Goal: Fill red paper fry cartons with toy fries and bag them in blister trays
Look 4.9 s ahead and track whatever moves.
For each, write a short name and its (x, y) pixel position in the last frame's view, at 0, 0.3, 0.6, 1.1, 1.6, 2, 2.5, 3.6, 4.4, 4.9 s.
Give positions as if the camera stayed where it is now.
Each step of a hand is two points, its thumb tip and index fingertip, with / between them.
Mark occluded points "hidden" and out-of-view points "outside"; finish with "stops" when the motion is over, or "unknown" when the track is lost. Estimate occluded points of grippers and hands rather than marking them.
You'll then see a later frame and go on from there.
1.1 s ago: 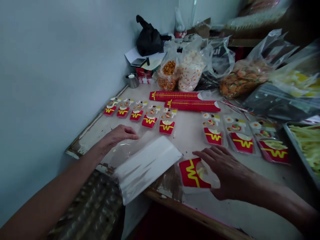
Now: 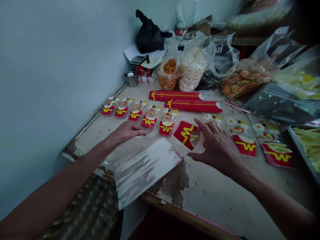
blister tray with red fry carton: (194, 137) (194, 128) (203, 135) (194, 132) (179, 142) (179, 157) (164, 158) (153, 158) (143, 154) (110, 146)
clear plastic bag: (134, 151) (135, 152) (134, 150) (136, 157) (138, 153) (141, 158) (143, 166) (148, 159) (141, 155) (110, 147)
left hand: (148, 134)/(145, 135) (153, 135)/(146, 135) (152, 134)/(149, 135) (159, 143)/(153, 138) (161, 135)/(159, 122) (164, 147)/(165, 144) (154, 166)/(154, 154) (161, 163)/(163, 165) (143, 177)/(151, 141) unknown
right hand: (189, 148)/(193, 117) (190, 141)/(196, 109) (197, 148)/(204, 117) (196, 142)/(197, 115) (182, 153)/(180, 124) (183, 170)/(170, 141) (169, 179)/(172, 149) (165, 184)/(171, 152) (157, 159)/(160, 164) (183, 149)/(183, 149)

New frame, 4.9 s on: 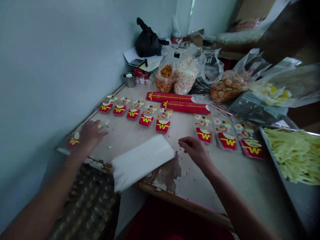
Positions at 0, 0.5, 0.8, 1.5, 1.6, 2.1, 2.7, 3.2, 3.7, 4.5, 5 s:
blister tray with red fry carton: (110, 140) (83, 134) stops
blister tray with red fry carton: (163, 121) (164, 122) (169, 125) (180, 127) (183, 127) (196, 130) (199, 133) (184, 148) (176, 152) (159, 147) (158, 147)
clear plastic bag: (109, 141) (82, 135) stops
clear plastic bag: hidden hidden (133, 148) (137, 155) (139, 158) (150, 166) (161, 170) (149, 158) (145, 162) (148, 152) (150, 150)
right hand: (178, 142)/(177, 143) (173, 122)/(157, 118) (177, 128)/(159, 121) (186, 136)/(171, 116) (187, 138)/(174, 113) (195, 141)/(192, 114) (197, 142)/(194, 117) (188, 159)/(178, 135) (182, 161)/(168, 140) (167, 167)/(173, 146) (166, 167)/(172, 146)

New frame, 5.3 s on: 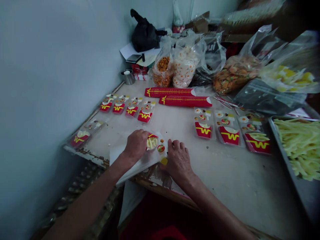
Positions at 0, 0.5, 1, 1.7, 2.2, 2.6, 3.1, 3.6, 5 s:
blister tray with red fry carton: (154, 144) (149, 142) (140, 144) (100, 138) (95, 139) stops
blister tray with red fry carton: (203, 125) (203, 125) (203, 125) (203, 125) (203, 125) (203, 125) (190, 149) (189, 154) (199, 130)
clear plastic bag: (147, 147) (147, 144) (139, 146) (99, 140) (94, 140) stops
clear plastic bag: hidden hidden hidden hidden hidden hidden (133, 154) (142, 155) (151, 173)
left hand: (149, 139)/(150, 139) (154, 138)/(155, 142) (141, 159)/(145, 131) (110, 141)/(108, 131) (138, 139)/(133, 133) (148, 138)/(143, 136) (147, 137)/(145, 137) (153, 134)/(150, 135) (176, 148)/(170, 142)
right hand: (162, 163)/(167, 141) (165, 145)/(163, 151) (156, 143)/(158, 147) (164, 145)/(164, 143) (176, 143)/(176, 141) (203, 142)/(202, 139) (206, 159)/(183, 141) (199, 166)/(180, 148) (195, 142)/(194, 116)

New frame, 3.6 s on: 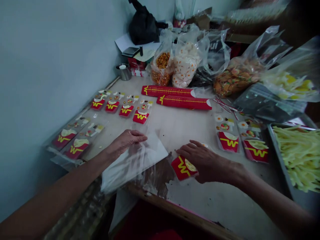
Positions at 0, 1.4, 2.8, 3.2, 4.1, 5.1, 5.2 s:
blister tray with red fry carton: (189, 165) (199, 141) (167, 169) (160, 156) (162, 158) (152, 167) (144, 167)
clear plastic bag: (136, 162) (152, 185) (131, 179) (138, 159) (155, 159) (148, 168) (141, 169)
left hand: (149, 139)/(146, 139) (174, 156)/(168, 148) (160, 156)/(162, 156) (149, 155)/(152, 143) (150, 151)/(150, 154) (165, 177)/(168, 166) (158, 183)/(162, 152)
right hand: (197, 176)/(177, 155) (194, 150)/(195, 122) (166, 179)/(163, 149) (166, 180)/(175, 153) (172, 177)/(177, 149) (169, 165)/(171, 168) (169, 163)/(171, 166)

